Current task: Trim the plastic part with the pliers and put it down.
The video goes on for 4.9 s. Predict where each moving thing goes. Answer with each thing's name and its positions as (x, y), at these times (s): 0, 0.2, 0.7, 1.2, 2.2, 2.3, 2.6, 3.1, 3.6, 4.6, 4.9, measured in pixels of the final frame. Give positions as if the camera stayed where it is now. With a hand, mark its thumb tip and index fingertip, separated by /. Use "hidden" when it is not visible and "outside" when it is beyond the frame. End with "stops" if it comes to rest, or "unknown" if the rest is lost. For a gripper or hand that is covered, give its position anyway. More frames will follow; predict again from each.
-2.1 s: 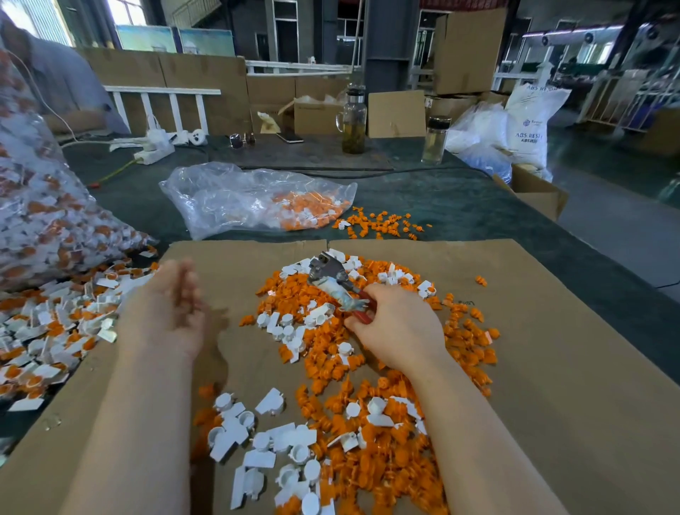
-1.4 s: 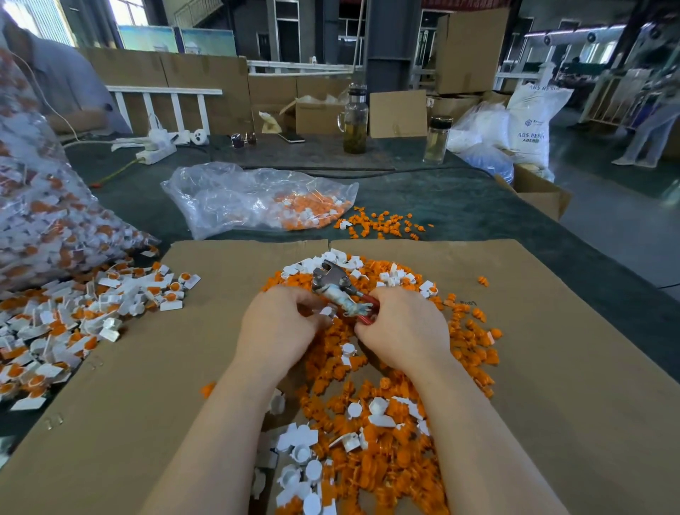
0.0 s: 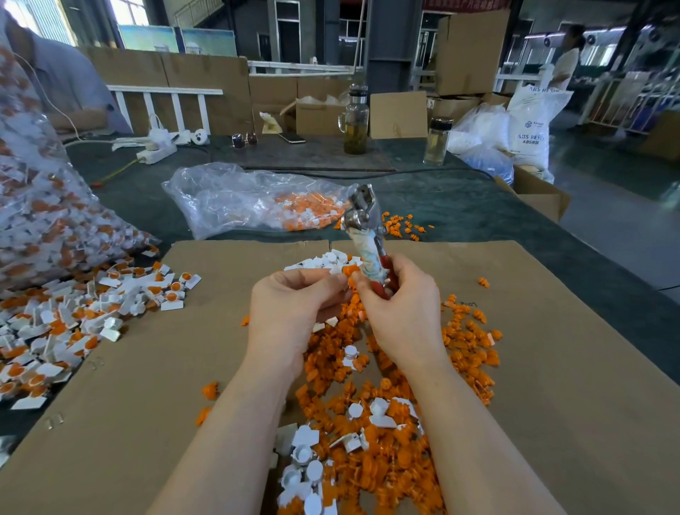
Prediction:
pliers with taped red handles: (368, 248) (368, 248) (364, 249) (355, 254) (353, 287) (349, 286) (344, 287) (369, 273) (342, 288) (351, 267) (366, 252)
small white plastic part: (338, 272) (340, 271) (342, 275) (335, 273) (305, 258) (303, 257) (300, 259) hidden hidden hidden hidden
small orange plastic cap: (350, 271) (351, 269) (351, 274) (343, 273) (315, 254) (311, 254) (307, 256) hidden hidden hidden hidden
small white plastic part: hidden hidden hidden hidden hidden hidden hidden hidden hidden (290, 293) (302, 278)
left hand: (343, 279)/(342, 278) (348, 278)/(346, 276) (348, 276)/(344, 275) (343, 270)/(334, 276) (310, 260)/(311, 260) (308, 260)/(309, 259) (304, 262)/(305, 261) unknown
right hand: (354, 273)/(363, 268) (355, 276)/(362, 268) (354, 277)/(361, 266) (349, 282)/(348, 268) (355, 330)/(347, 326) (354, 327)/(346, 327) (357, 323)/(347, 332) (364, 299)/(370, 307) (344, 308)/(355, 310) (349, 293)/(355, 287) (357, 280)/(358, 278)

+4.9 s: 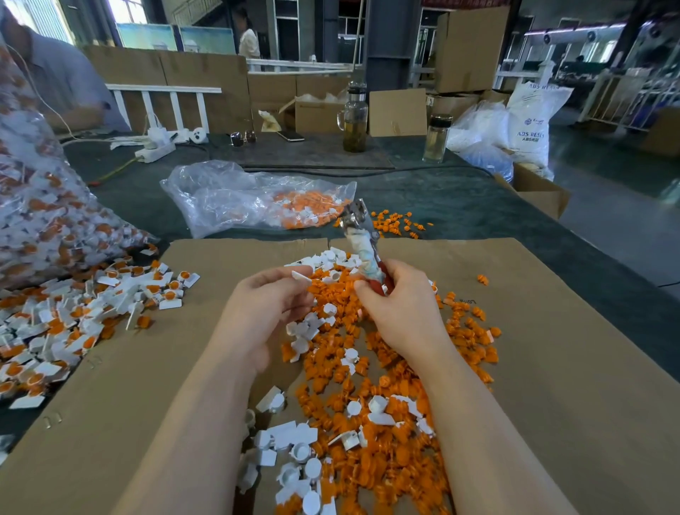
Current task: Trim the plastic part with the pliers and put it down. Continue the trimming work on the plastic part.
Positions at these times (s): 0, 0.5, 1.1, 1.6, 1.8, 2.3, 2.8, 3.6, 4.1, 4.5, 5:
pliers with taped red handles: (364, 250) (361, 248) (358, 252) (364, 247) (362, 248) (357, 249) (358, 248) (350, 281) (345, 284) (339, 285) (376, 274)
small white plastic part: (301, 276) (315, 274) (328, 274) (339, 274) (340, 275) (336, 273) (329, 272) (303, 259) (298, 257) (292, 257) hidden
small orange plastic cap: hidden (344, 277) (343, 274) (349, 272) (348, 272) (346, 274) (341, 273) (313, 257) (308, 255) (301, 254) hidden
left hand: (308, 280)/(313, 271) (326, 281)/(315, 265) (335, 285)/(326, 281) (346, 282)/(340, 280) (349, 280)/(341, 280) (342, 272)/(333, 277) (334, 274)/(329, 278) (311, 263)/(311, 265) (305, 263)/(308, 264) (298, 263)/(300, 264) unknown
right hand: (355, 278)/(357, 275) (348, 275)/(357, 276) (347, 278)/(356, 270) (350, 272)/(357, 271) (350, 273)/(357, 269) (352, 279)/(349, 271) (347, 277)/(348, 275) (346, 325)/(342, 307) (353, 327)/(343, 327) (343, 320)/(339, 323) (375, 293)/(388, 308)

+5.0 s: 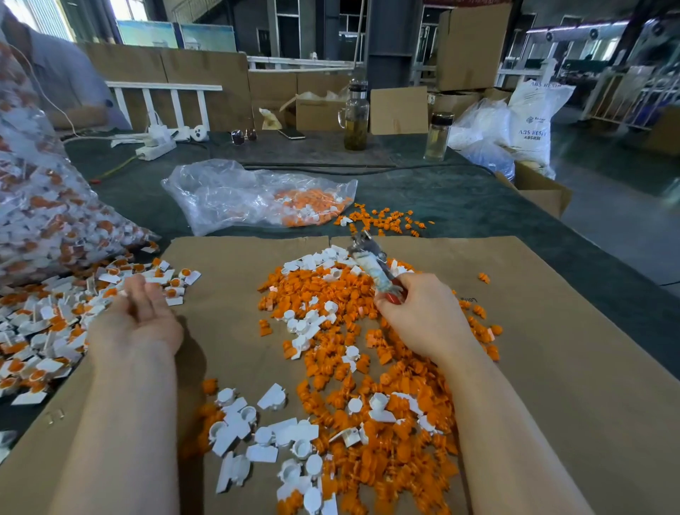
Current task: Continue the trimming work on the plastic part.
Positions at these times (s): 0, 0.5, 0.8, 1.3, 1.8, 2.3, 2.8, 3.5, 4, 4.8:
pliers with taped red handles: (377, 272) (341, 299) (341, 300) (356, 276) (358, 263) (367, 244) (369, 242) (366, 244) (366, 243) (469, 250)
small white plastic part: hidden hidden (289, 315) (284, 309) (301, 293) (322, 276) (331, 273) (336, 269) (340, 268) (293, 264)
right hand: (376, 291)/(389, 306) (347, 314)/(361, 314) (347, 318)/(359, 314) (360, 299)/(372, 300) (356, 289)/(364, 291) (353, 273)/(360, 276) (352, 269)/(359, 274) (351, 270)/(361, 268) (351, 269)/(359, 269) (466, 277)/(476, 284)

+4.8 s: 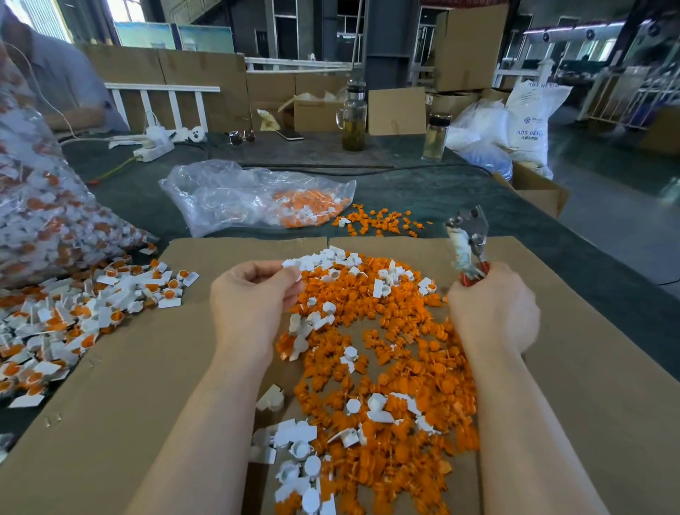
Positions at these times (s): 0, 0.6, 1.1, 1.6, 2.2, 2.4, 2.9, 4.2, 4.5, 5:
pliers with taped red handles: (466, 251) (331, 312) (337, 290) (368, 239) (366, 242) (362, 242) (364, 242) (340, 282) (365, 272) (346, 286)
small white plastic part: (291, 265) (262, 260) (281, 263) (328, 266) (337, 264) (335, 265) (324, 266) (290, 255) (169, 283) hidden
small orange plastic cap: hidden hidden hidden (347, 266) (346, 264) (345, 264) (333, 273) (291, 251) hidden hidden
left hand: (292, 268)/(287, 264) (264, 260)/(257, 259) (281, 264)/(276, 262) (334, 273)/(329, 275) (342, 272)/(336, 269) (341, 269)/(333, 267) (323, 261)/(319, 265) (286, 260)/(287, 258) (164, 284)/(169, 279) (197, 264)/(189, 258)
right hand: (463, 278)/(474, 284) (339, 334)/(344, 329) (339, 309)/(354, 312) (348, 263)/(357, 261) (347, 267)/(358, 260) (346, 269)/(353, 262) (352, 284)/(347, 274) (344, 314)/(341, 314) (364, 297)/(366, 302) (357, 305)/(364, 307)

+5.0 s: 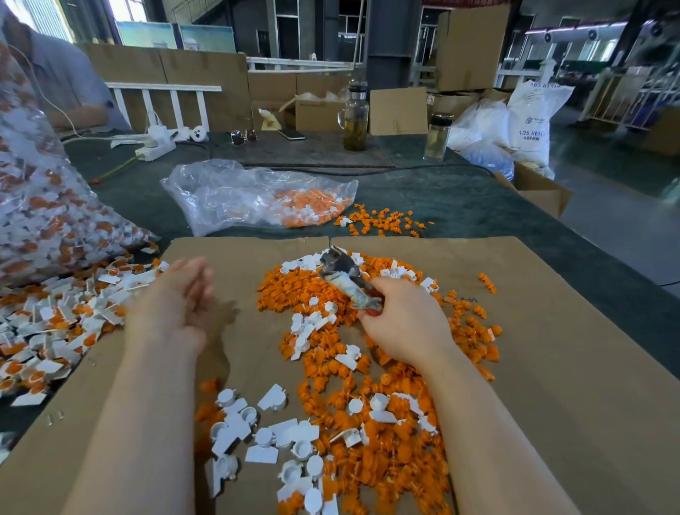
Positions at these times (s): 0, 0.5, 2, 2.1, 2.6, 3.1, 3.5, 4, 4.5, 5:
pliers with taped red handles: (348, 286) (332, 306) (368, 243) (368, 244) (370, 247) (362, 249) (359, 249) (353, 279) stops
small white plastic part: hidden (304, 319) (329, 272) (331, 271) (337, 267) (336, 267) (326, 266) (310, 257) (307, 257) (284, 261)
small orange plastic cap: hidden hidden (345, 270) (344, 270) (347, 266) (345, 266) (339, 268) (319, 257) (317, 255) (278, 253)
left hand: (199, 263)/(191, 257) (318, 329)/(305, 314) (336, 279)/(330, 278) (340, 278)/(334, 277) (347, 276)/(341, 274) (342, 272)/(337, 271) (331, 266)/(327, 269) (317, 259)/(314, 259) (312, 260)/(312, 258) (277, 261)/(280, 260)
right hand: (359, 305)/(366, 307) (349, 320)/(346, 292) (347, 268)/(352, 263) (347, 267)/(354, 261) (348, 269)/(358, 263) (347, 272)/(352, 259) (347, 279)/(344, 270) (349, 316)/(348, 303) (356, 318)/(345, 315) (350, 306)/(345, 302)

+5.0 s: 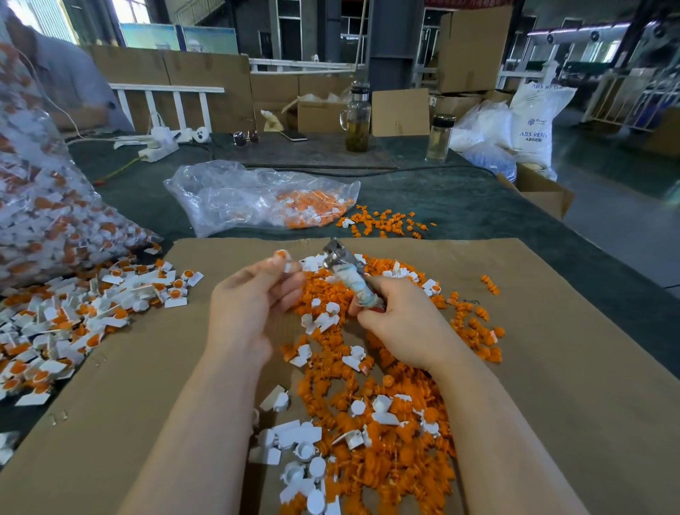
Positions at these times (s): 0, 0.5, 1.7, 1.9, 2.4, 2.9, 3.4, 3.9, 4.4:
pliers with taped red handles: (352, 278) (374, 279) (320, 316) (332, 301) (363, 259) (372, 247) (376, 249) (372, 250) (367, 250)
small white plastic part: hidden hidden hidden (310, 313) (319, 279) (333, 276) (338, 266) stops
left hand: (280, 262)/(283, 261) (141, 298)/(148, 285) (298, 309)/(300, 305) (303, 305)/(311, 306) (327, 279)/(321, 277) (329, 267)/(331, 268) (343, 275)/(341, 272) (346, 274)/(340, 267) (347, 268)/(341, 263)
right hand: (353, 307)/(348, 303) (366, 303)/(384, 309) (330, 335)/(334, 322) (333, 322)/(342, 320) (351, 281)/(356, 279) (352, 268)/(357, 261) (355, 267)/(367, 266) (355, 270)/(364, 269) (351, 271)/(359, 267)

